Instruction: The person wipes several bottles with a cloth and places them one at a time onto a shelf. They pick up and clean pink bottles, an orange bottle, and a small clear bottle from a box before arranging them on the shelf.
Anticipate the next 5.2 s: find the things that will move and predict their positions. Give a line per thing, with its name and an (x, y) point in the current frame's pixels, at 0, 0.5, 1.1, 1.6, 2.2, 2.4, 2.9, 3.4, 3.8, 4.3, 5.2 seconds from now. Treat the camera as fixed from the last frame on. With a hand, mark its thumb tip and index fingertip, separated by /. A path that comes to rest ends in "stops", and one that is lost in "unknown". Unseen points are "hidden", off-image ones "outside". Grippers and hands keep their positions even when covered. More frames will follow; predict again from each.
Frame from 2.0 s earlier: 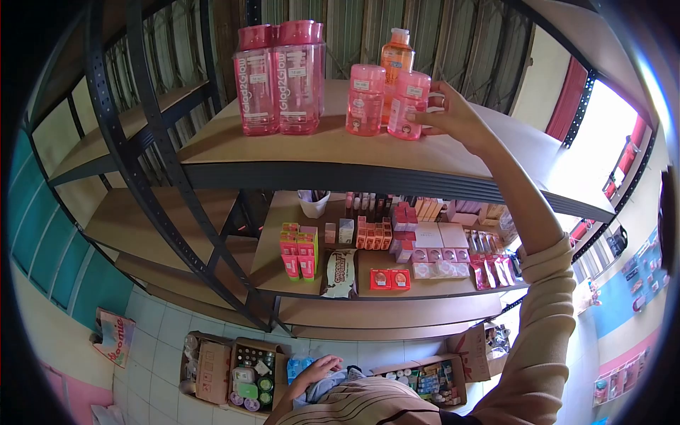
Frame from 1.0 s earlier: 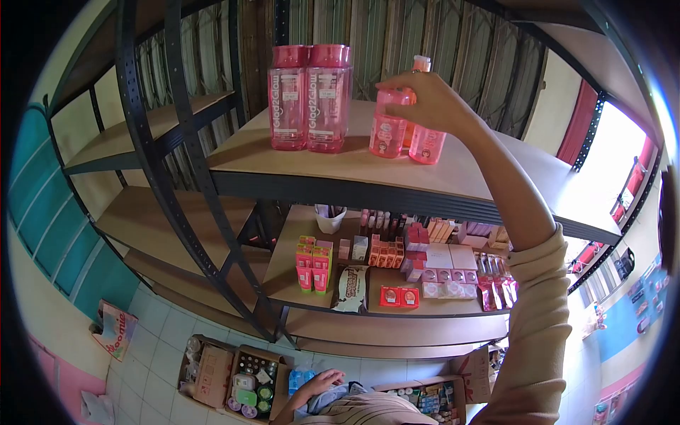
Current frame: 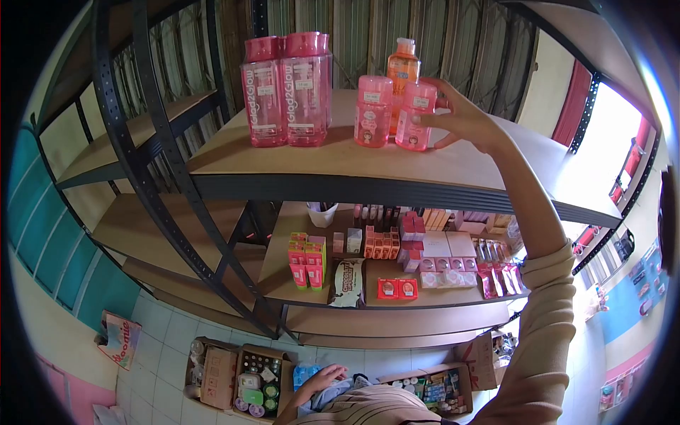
small pink bottle: (415, 117) (415, 115) (415, 116) (415, 116) (419, 119) (447, 122) (458, 136) stops
tall orange bottle: (402, 83) (402, 83) (403, 82) (397, 84) (396, 89) (396, 89) (396, 90) (411, 98) stops
right hand: (416, 121)/(425, 84) (417, 112)/(422, 85) (396, 60)/(393, 52) (396, 61)/(389, 55) (424, 123)/(422, 82) (449, 121)/(449, 89) (385, 64)/(397, 42) (408, 66)/(422, 42) (406, 64)/(418, 42) (361, 93)/(364, 57) (468, 56)/(486, 22)

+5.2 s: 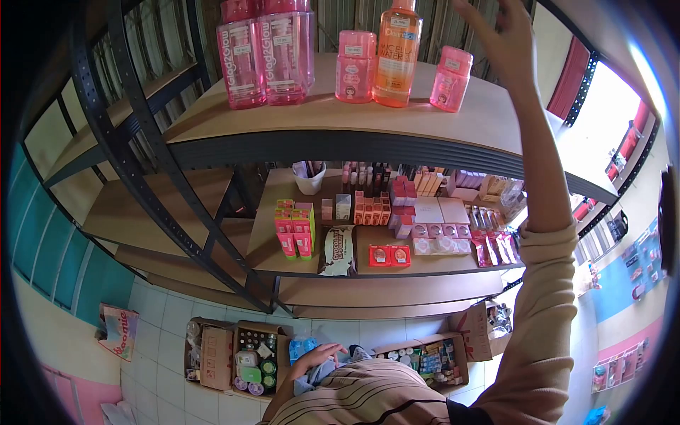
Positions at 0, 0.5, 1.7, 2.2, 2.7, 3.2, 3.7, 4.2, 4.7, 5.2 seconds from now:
small pink bottle: (450, 80) (445, 83) (431, 78) stops
gray cloth: (323, 371) (326, 368) (323, 369) (324, 369) (321, 371) (324, 370) (307, 394) outside outside outside
left hand: (340, 346)/(347, 352) (346, 346)/(352, 353) (344, 345)/(351, 350) (344, 344)/(351, 351) (339, 345)/(347, 352) (340, 349)/(347, 355) (317, 381)/(322, 382) outside/(338, 424) outside outside
right hand: (459, 8)/outside (445, 87)/(442, 70) (443, 81)/(432, 66) (447, 53)/(448, 35) (448, 89)/(458, 45) (452, 95)/(462, 53) (333, 405)/(335, 397) (389, 424)/(393, 419) outside outside

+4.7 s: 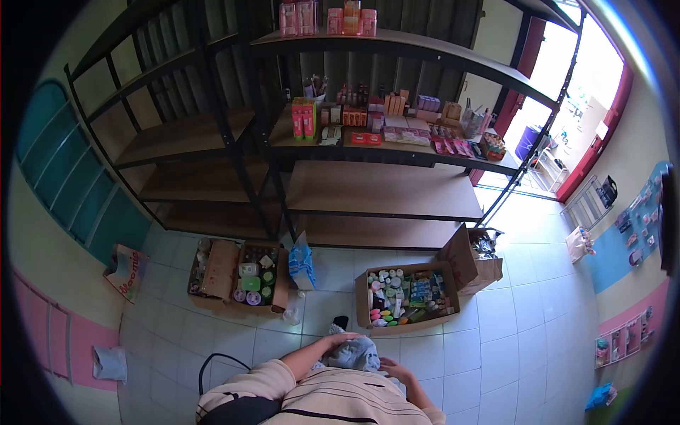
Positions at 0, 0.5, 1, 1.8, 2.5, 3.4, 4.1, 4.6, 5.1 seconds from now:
gray cloth: (355, 354) (379, 357) (377, 336) (417, 293) (463, 314) (447, 335) (454, 345) (482, 341) (466, 336)
left hand: (362, 337)/(365, 341) (380, 342)/(383, 348) (374, 321)/(379, 328) (414, 288)/(414, 282) (436, 325)/(434, 317) (410, 331)/(405, 330) (413, 353)/(409, 354) (442, 342)/(438, 342) (435, 336)/(431, 333)
right hand: (378, 363)/(375, 360) (395, 351)/(383, 349) (391, 330)/(389, 329) (434, 294)/(418, 294) (468, 313)/(461, 317) (448, 336)/(447, 335) (457, 350)/(458, 344) (483, 346)/(484, 341) (468, 341)/(466, 341)

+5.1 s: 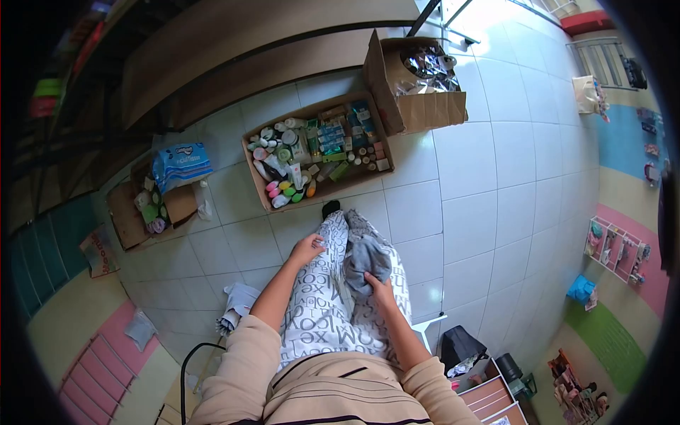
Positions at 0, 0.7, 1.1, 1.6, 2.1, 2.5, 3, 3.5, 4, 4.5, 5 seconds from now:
gray cloth: (368, 260) (423, 230) (425, 226) (417, 234) (378, 273) (388, 259) (360, 350) (451, 308) (433, 297) (327, 373) (235, 365)
small clear bottle with yellow cap: hidden hidden hidden (382, 188) (387, 211) (378, 300) (376, 317) (375, 335) (375, 335) (317, 281) (203, 333)
left hand: (324, 249)/(321, 240) (366, 172)/(370, 168) (373, 168)/(374, 166) (379, 170)/(384, 165) (368, 186)/(403, 151) (386, 255)/(395, 236) (375, 304)/(396, 287) (384, 325)/(403, 324) (378, 344)/(389, 325) (296, 274)/(328, 269) (191, 329)/(213, 326)
right hand: (366, 276)/(369, 266) (428, 240)/(417, 230) (431, 236)/(422, 223) (422, 243)/(418, 235) (363, 304)/(387, 268) (380, 281)/(399, 255) (372, 355)/(376, 344) (449, 323)/(456, 295) (445, 307)/(430, 284) (350, 388)/(345, 378) (257, 377)/(235, 363)

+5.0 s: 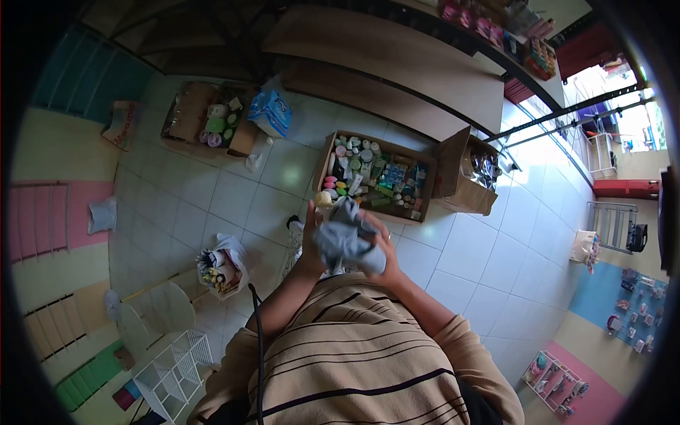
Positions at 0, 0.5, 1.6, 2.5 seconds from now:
gray cloth: (348, 238) (203, 249) (240, 80) (236, 44)
small clear bottle with yellow cap: (326, 207) (198, 181) (311, 26) hidden
left hand: (313, 200)/(348, 204) (195, 177)/(202, 162) (291, 42)/(298, 42) (277, 14)/(287, 23)
right hand: (355, 257)/(356, 234) (209, 256)/(204, 236) (297, 35)/(315, 25) unknown

